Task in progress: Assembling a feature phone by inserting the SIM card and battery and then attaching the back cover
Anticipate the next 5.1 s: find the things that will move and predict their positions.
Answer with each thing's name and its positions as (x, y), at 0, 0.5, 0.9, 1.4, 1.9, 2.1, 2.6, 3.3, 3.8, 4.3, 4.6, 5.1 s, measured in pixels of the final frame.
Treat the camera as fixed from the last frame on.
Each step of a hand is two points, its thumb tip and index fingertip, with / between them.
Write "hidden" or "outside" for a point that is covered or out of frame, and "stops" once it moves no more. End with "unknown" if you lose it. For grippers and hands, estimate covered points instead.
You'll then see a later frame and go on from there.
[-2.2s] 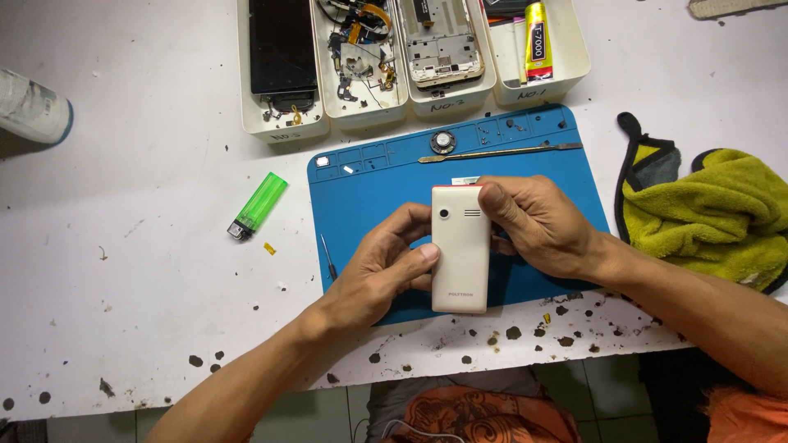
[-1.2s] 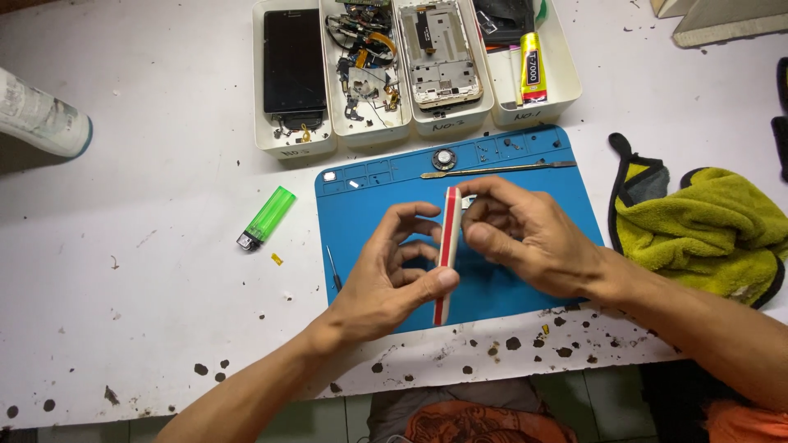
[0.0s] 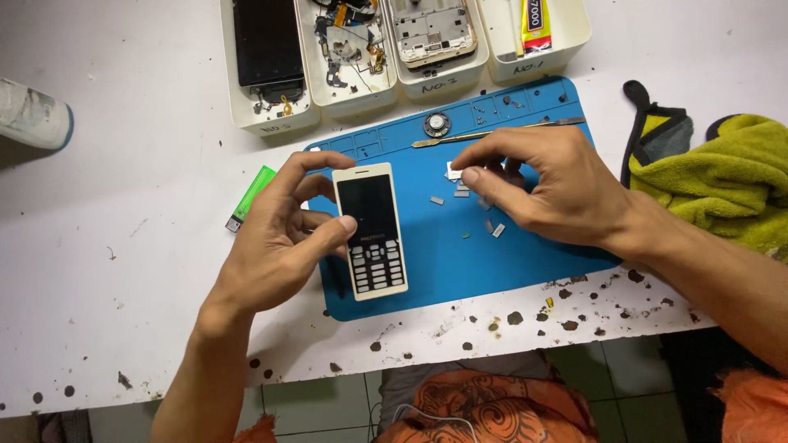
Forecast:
white feature phone with red trim: (371, 231) (403, 238) (437, 272) (405, 249) (397, 235) (394, 234) (397, 222) stops
white navigation keypad piece with green center: (461, 170) (461, 170) (461, 170) (461, 170) (461, 170) (466, 170) (467, 169) (464, 175) (452, 197) (445, 207) (434, 221) (419, 237)
left hand: (350, 220)/(350, 171) (383, 209)/(385, 196) (429, 283)/(421, 245) (385, 215)/(383, 181) (375, 200)/(381, 164) (379, 219)/(382, 163) (392, 290)/(394, 178) (397, 284)/(396, 184) (405, 280)/(408, 191) (374, 219)/(386, 189) (368, 212)/(380, 201) (361, 240)/(393, 234)
right hand: (464, 179)/(454, 165) (444, 219)/(430, 179) (440, 279)/(440, 239) (483, 193)/(455, 171) (486, 182)/(467, 147) (487, 181)/(467, 152) (490, 182)/(469, 147) (486, 190)/(465, 142) (472, 212)/(449, 166) (467, 222)/(444, 176) (457, 235)/(438, 192) (442, 253)/(423, 220)

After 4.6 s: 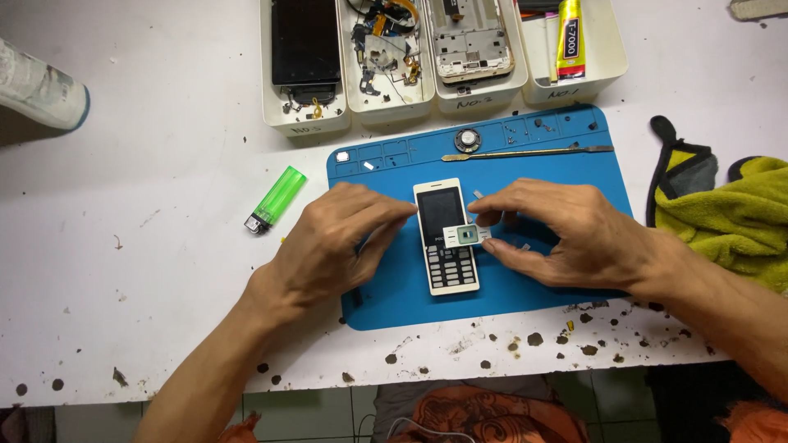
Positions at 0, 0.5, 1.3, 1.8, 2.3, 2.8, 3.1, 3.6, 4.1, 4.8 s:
white navigation keypad piece with green center: (467, 235) (447, 250) stops
left hand: (399, 221)/(414, 212) (386, 248)/(421, 245) (392, 257)/(423, 256) (398, 255)/(425, 255) (394, 257)/(426, 256) (416, 260)/(437, 260) (416, 260)/(439, 261) (415, 260)/(440, 261) (420, 262)/(443, 260) (422, 258)/(441, 259)
right hand: (489, 251)/(474, 207) (472, 268)/(457, 234) (465, 269)/(451, 245) (475, 268)/(462, 255) (479, 268)/(467, 254) (477, 275)/(464, 252) (473, 275)/(467, 252) (471, 278)/(463, 257) (470, 278)/(459, 252) (501, 214)/(484, 191)

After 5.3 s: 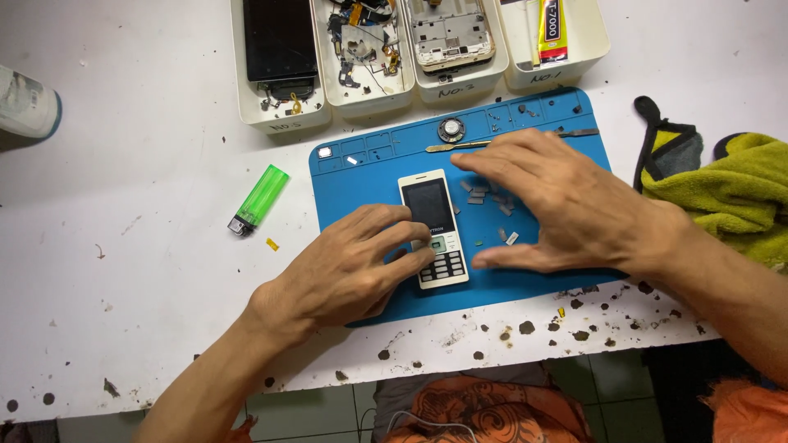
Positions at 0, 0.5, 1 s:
white feature phone with red trim: (433, 229) (433, 229) (417, 228)
white navigation keypad piece with green center: (436, 244) (433, 245) (420, 248)
left hand: (407, 253)/(432, 252) (385, 211)/(387, 172) (419, 245)/(404, 172)
right hand: (481, 272)/(456, 158) (455, 301)/(437, 150) (471, 326)/(449, 150)

